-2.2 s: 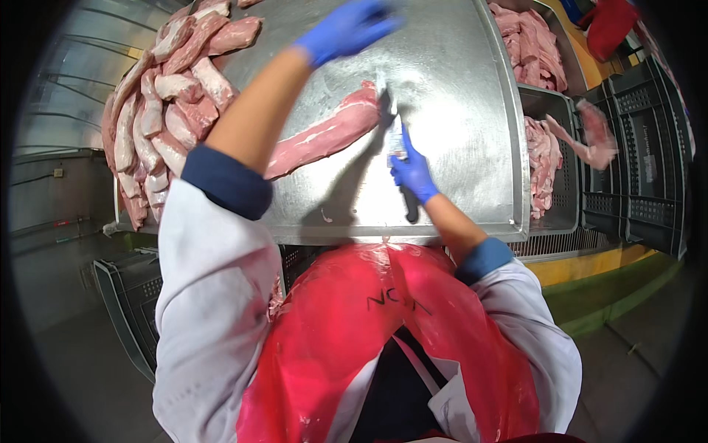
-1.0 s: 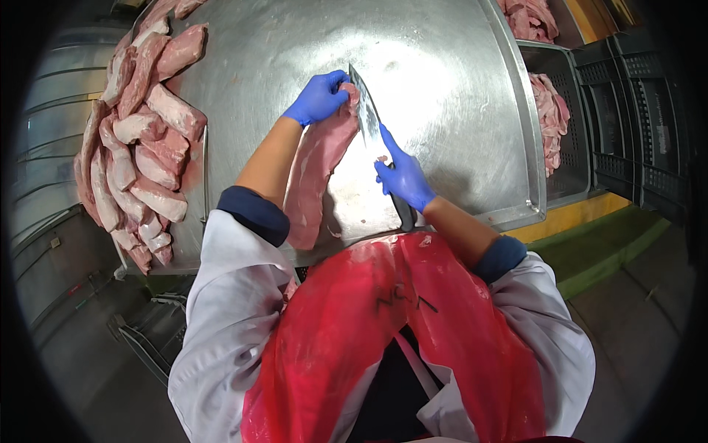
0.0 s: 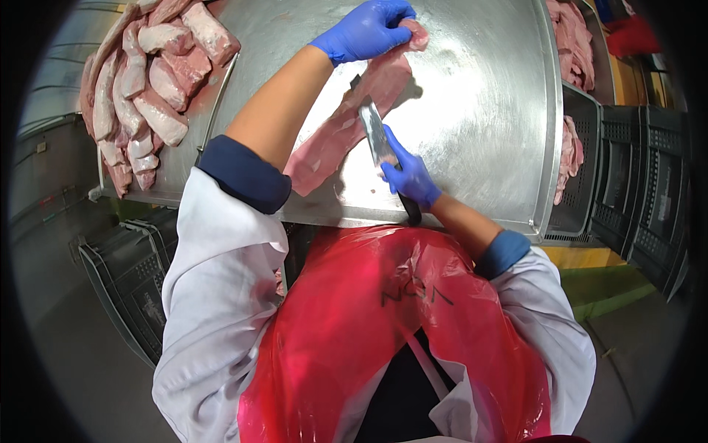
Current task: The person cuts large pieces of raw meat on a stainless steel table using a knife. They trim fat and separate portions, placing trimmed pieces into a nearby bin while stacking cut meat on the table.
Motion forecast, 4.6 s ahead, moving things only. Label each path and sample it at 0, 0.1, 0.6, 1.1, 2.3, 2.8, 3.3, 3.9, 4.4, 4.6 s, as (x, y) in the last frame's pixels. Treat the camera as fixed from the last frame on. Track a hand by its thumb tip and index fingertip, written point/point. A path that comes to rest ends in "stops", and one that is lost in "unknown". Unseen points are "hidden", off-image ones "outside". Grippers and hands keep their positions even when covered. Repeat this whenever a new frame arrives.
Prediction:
large black-handled knife: (383, 155) (382, 133) (340, 143) (305, 214) (389, 70) (474, 151) (515, 153) (389, 138) (353, 71) (362, 57)
long slender pork loin: (345, 127) (343, 128) (348, 123) (336, 122) (327, 116) (311, 104) (307, 103) (307, 103) (301, 105) (325, 92)
long flat strip of meat trimming: (396, 53) (398, 60) (372, 66) (174, 221) hidden hidden hidden hidden hidden hidden
small meat end piece: hidden hidden hidden hidden hidden (461, 129) (496, 132) (310, 169) hidden hidden
left hand: (411, 32)/(411, 31) (426, 33)/(423, 34) outside (39, 204)/(35, 173) (370, 131)/(364, 106) (329, 106)/(327, 90) (449, 125)/(455, 111) (321, 177)/(317, 161) (260, 147)/(234, 127) (292, 120)/(285, 100)
right hand: (384, 151)/(385, 113) (381, 138)/(384, 100) (339, 145)/(332, 109) (310, 216)/(286, 190) (401, 80)/(378, 54) (495, 165)/(479, 138) (520, 199)/(517, 151) (408, 162)/(392, 122) (355, 85)/(351, 54) (361, 66)/(352, 35)

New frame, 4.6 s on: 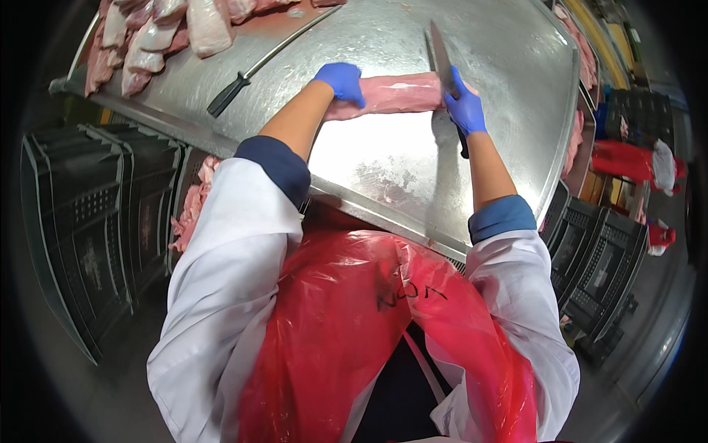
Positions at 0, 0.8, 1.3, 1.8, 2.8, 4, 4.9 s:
large black-handled knife: (450, 89) (464, 208) (489, 222) (501, 160) (506, 188) (494, 124) (471, 162)
long slender pork loin: (393, 94) (478, 118) (479, 133) hidden hidden hidden hidden
thick pork loin with white fat: hidden outside outside outside outside (461, 123) (449, 146)
left hand: (360, 104)/(355, 80) (555, 67)/(537, 47) (439, 117)/(427, 98) (484, 21)/outside outside (444, 165)/(437, 127) (317, 140)/(311, 122)
right hand: (446, 95)/(453, 67) (462, 227)/(473, 200) (481, 239)/(498, 219) (494, 167)/(512, 157) (495, 195)/(510, 192) (485, 136)/(507, 116) (468, 174)/(478, 139)

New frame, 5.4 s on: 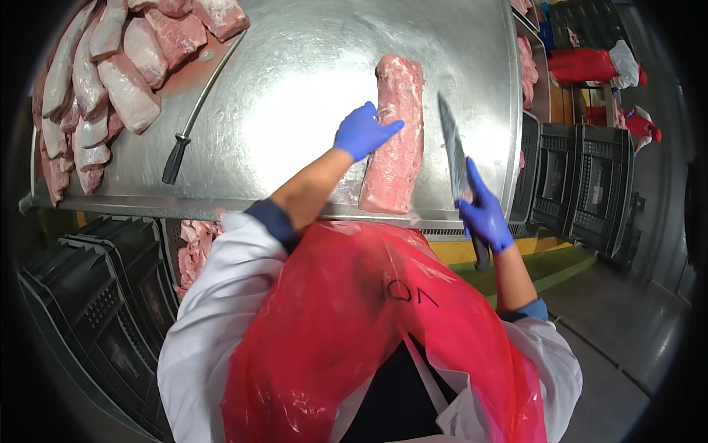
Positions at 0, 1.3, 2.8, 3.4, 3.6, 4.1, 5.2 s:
large black-handled knife: (460, 179) (394, 185) (442, 129) (445, 181) (481, 182) (432, 113) (370, 118)
thick pork loin with white fat: (395, 135) (380, 128) (373, 137) (370, 122) (366, 127) (338, 114) (377, 111)
left hand: (398, 127)/(372, 114) (364, 104)/(363, 109) (390, 161)/(388, 122) (383, 141)/(394, 109) (413, 140)/(415, 119) (401, 102)/(385, 105) (459, 77)/(454, 80)
right hand: (461, 203)/(471, 161) (396, 188)/(382, 151) (444, 145)/(448, 115) (450, 194)/(448, 163) (480, 198)/(484, 170) (430, 127)/(437, 97) (373, 130)/(367, 106)

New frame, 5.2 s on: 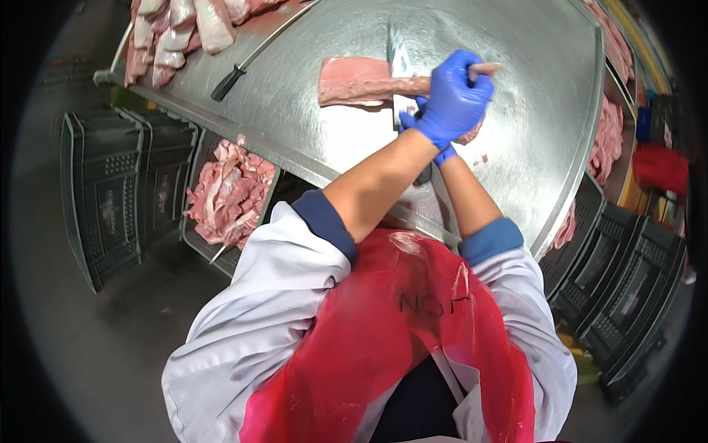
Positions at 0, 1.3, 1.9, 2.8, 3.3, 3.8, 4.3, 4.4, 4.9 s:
large black-handled knife: (405, 105) (344, 177) (502, 166) (498, 195) (439, 83) (421, 114) (409, 127) (399, 89) (384, 149)
thick pork loin with white fat: (398, 91) (361, 100) (364, 93) (372, 105) (361, 104) (361, 108) stops
long rope-like meat strip: (407, 85) (137, 164) hidden hidden hidden hidden hidden hidden hidden
left hand: (488, 70)/(482, 71) (66, 241)/(67, 239) (368, 97)/(372, 72) (416, 77)/(408, 71) (410, 75)/(404, 75) (411, 70)/(404, 72) (406, 52)/(397, 55) (411, 48)/(403, 52) (381, 22)/(374, 26)
right hand: (402, 117)/(408, 94) (354, 189)/(333, 155) (493, 186)/(515, 155) (488, 210)/(512, 184) (437, 97)/(450, 67) (422, 123)/(428, 90) (410, 132)/(409, 95) (402, 104)/(402, 69) (389, 149)/(381, 113)

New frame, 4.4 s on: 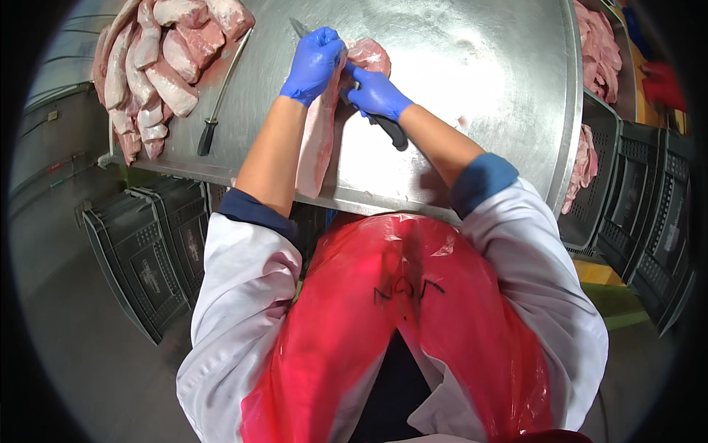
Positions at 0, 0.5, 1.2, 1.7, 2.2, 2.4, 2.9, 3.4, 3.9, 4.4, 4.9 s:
large black-handled knife: (348, 86) (355, 150) (337, 161) (286, 147) (308, 191) (300, 200) (376, 77) (376, 88) (434, 172) (367, 66) (363, 105)
thick pork loin with white fat: (326, 111) (328, 115) (323, 109) (309, 108) (309, 118) (320, 111) (305, 125) (326, 106) (334, 116) (338, 114) (329, 120)
thin strip of fat and meat: hidden (310, 78) (255, 104) (225, 124) (184, 163) (311, 70) hidden hidden hidden hidden hidden
left hand: (339, 45)/(332, 53) (295, 37)/(290, 45) (191, 43)/(184, 51) (113, 41)/(105, 60) unknown
right hand: (357, 100)/(345, 66) (358, 149)/(341, 116) (347, 159)/(317, 138) (306, 163)/(281, 133) (311, 203)/(288, 161) (276, 199)/(252, 173) (373, 86)/(370, 52) (382, 107)/(383, 69) (437, 188)/(434, 142) (371, 73)/(373, 37) (367, 115)/(363, 80)

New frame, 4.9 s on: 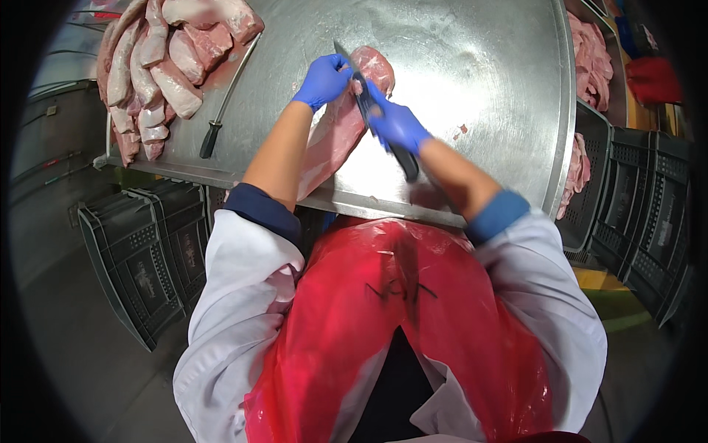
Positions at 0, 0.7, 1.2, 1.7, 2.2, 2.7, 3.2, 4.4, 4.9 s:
large black-handled knife: (372, 111) (373, 159) (346, 116) (349, 179) (314, 160) (303, 244) (373, 65) (357, 87) (358, 153)
thick pork loin with white fat: (337, 124) (337, 126) (334, 126) (329, 137) (292, 161) (261, 192) (318, 117) (341, 124) (329, 129)
short strip of fatty membrane: hidden (329, 91) (327, 105) (316, 113) (263, 164) hidden hidden hidden hidden
left hand: (350, 72)/(346, 75) (311, 66)/(313, 70) (316, 108)/(317, 90) (318, 98)/(317, 90) (252, 104)/(254, 103) (243, 92)/(238, 96) (310, 113)/(297, 101) (346, 80)/(343, 84) (323, 77)/(322, 83)
right hand: (375, 120)/(371, 87) (379, 163)/(368, 128) (348, 117)/(338, 87) (347, 174)/(336, 136) (311, 163)/(302, 128) (302, 239)/(280, 213) (373, 73)/(374, 41) (354, 102)/(359, 67) (361, 148)/(351, 110)

